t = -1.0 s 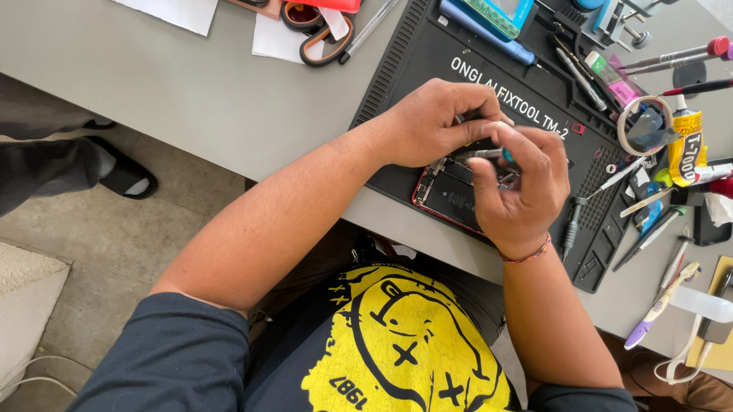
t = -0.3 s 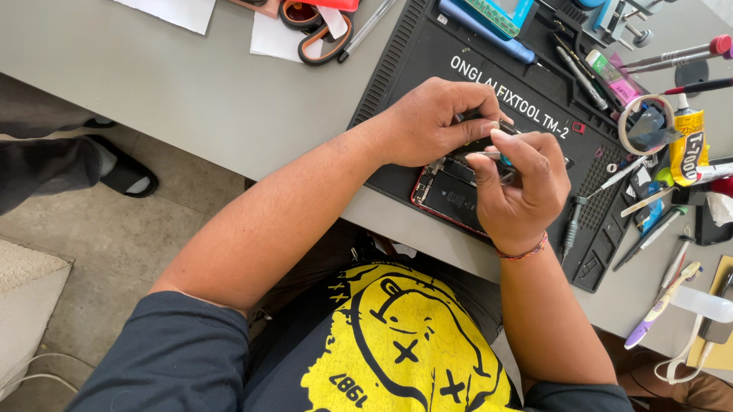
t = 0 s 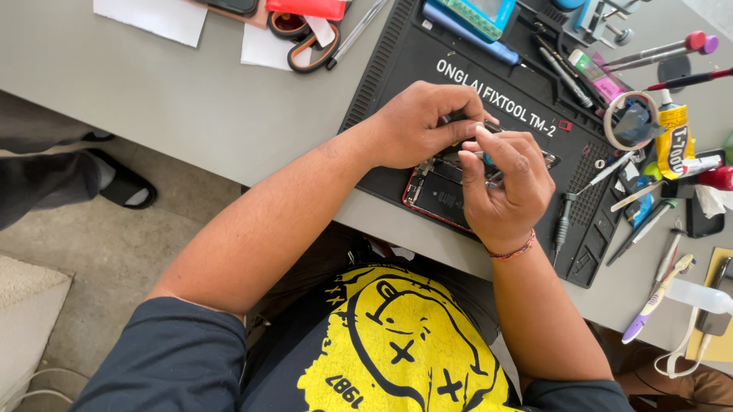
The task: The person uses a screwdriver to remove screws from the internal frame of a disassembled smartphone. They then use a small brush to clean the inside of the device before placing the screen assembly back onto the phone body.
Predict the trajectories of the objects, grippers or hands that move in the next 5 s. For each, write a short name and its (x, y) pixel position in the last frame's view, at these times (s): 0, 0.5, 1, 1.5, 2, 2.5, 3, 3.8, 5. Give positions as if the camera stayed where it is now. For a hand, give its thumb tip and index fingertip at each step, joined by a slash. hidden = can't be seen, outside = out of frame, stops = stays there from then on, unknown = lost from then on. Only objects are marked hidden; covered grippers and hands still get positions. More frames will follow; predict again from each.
silver screwdriver with blue cap: (481, 156) (536, 181) (588, 206) (548, 184) (539, 180) (536, 178) (536, 180) (543, 184) (482, 182)
black smartphone screen assembly: (495, 137) (508, 154) (507, 158) (514, 155) (512, 154) (507, 151) (507, 152) (508, 154) (501, 149)
left hand: (482, 121)/(478, 131) (485, 126)/(482, 135) (481, 160)/(480, 153) (484, 161)/(483, 153) (483, 164)/(483, 153) (479, 164)/(480, 153) (479, 164)/(479, 153) (478, 176)/(489, 150) (460, 132)/(503, 108)
right hand: (461, 150)/(478, 130) (456, 210)/(441, 196) (647, 239)/(580, 180) (512, 180)/(602, 174) (505, 176)/(579, 169) (504, 173)/(576, 167) (503, 175)/(574, 168) (513, 179)/(590, 176) (461, 181)/(510, 161)

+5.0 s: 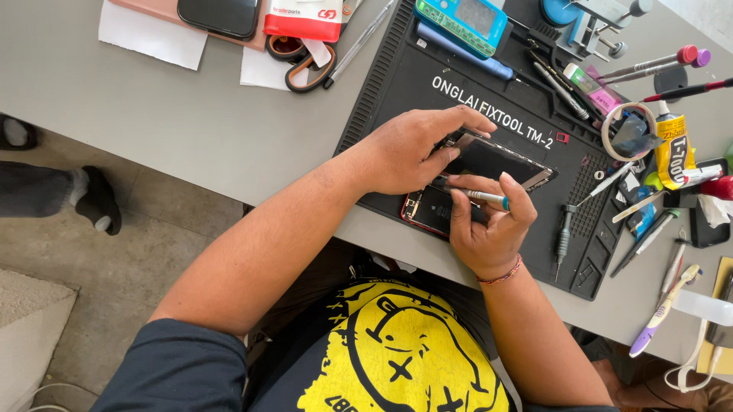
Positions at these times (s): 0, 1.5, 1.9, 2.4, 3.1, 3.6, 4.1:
silver screwdriver with blue cap: (476, 196) hidden hidden (614, 238) (641, 262) (635, 255) (635, 255)
black smartphone screen assembly: (495, 162) (486, 162) (499, 168) (493, 190) (470, 209) (464, 203) (460, 206)
left hand: (454, 146)/(495, 122) (458, 150)/(491, 127) (461, 153)/(472, 140) (466, 188)/(477, 171) (420, 227)/(476, 182) (419, 222)/(461, 164) (416, 230)/(462, 169)
right hand: (457, 194)/(505, 174) (484, 183)/(490, 161) (629, 244)/(649, 249) (615, 242)/(629, 239) (651, 262)/(662, 258) (534, 241)/(550, 226) (462, 244)/(487, 192)

